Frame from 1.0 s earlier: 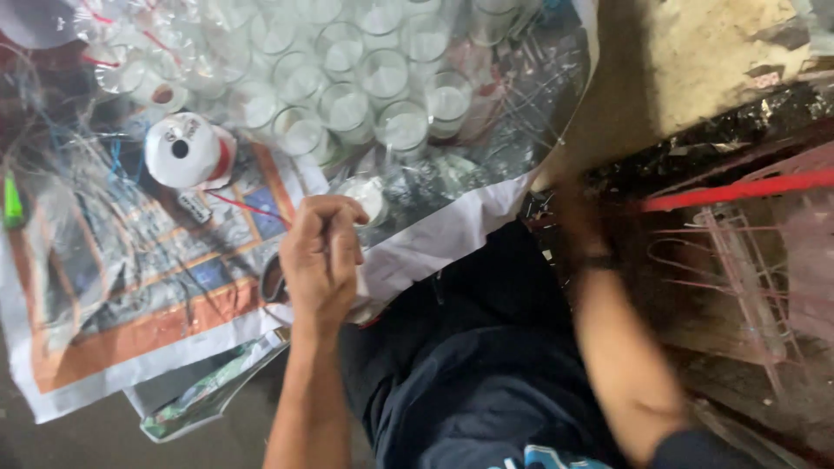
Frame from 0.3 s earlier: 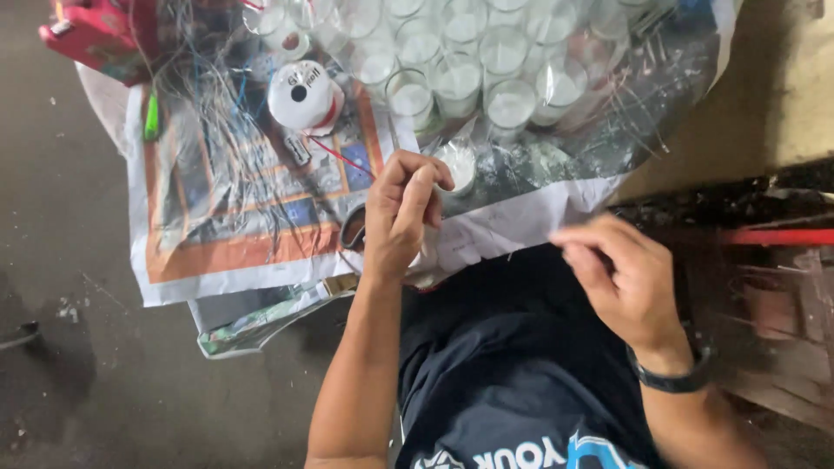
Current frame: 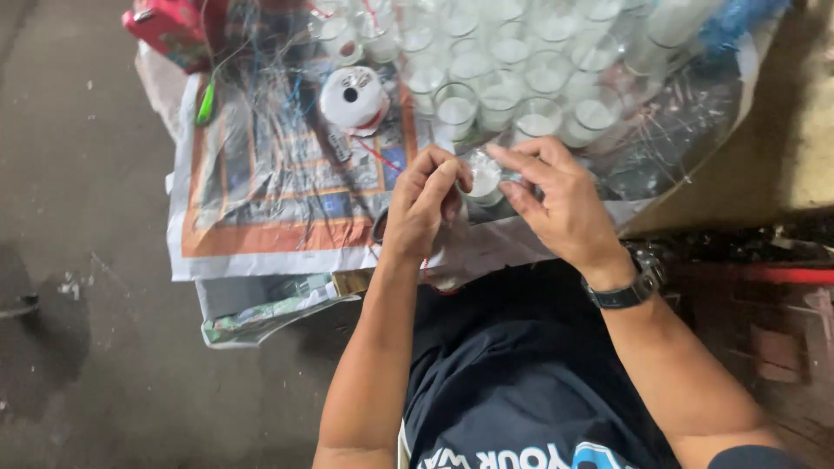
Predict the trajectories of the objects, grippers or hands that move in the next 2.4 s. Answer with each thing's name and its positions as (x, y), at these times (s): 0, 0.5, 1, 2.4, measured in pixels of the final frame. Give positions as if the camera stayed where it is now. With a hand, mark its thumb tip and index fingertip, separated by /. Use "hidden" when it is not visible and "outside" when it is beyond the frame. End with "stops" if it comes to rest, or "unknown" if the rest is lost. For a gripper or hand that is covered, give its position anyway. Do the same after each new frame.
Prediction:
glass candle in clear plastic wrapper: (482, 179) (505, 210) (500, 223) (506, 218)
left hand: (456, 160)/(467, 180) (487, 191)/(495, 209) (462, 205)/(461, 227) (509, 211)/(506, 204)
right hand: (505, 181)/(493, 148) (497, 209)/(497, 192) (505, 214)/(500, 212) (503, 211)/(506, 210)

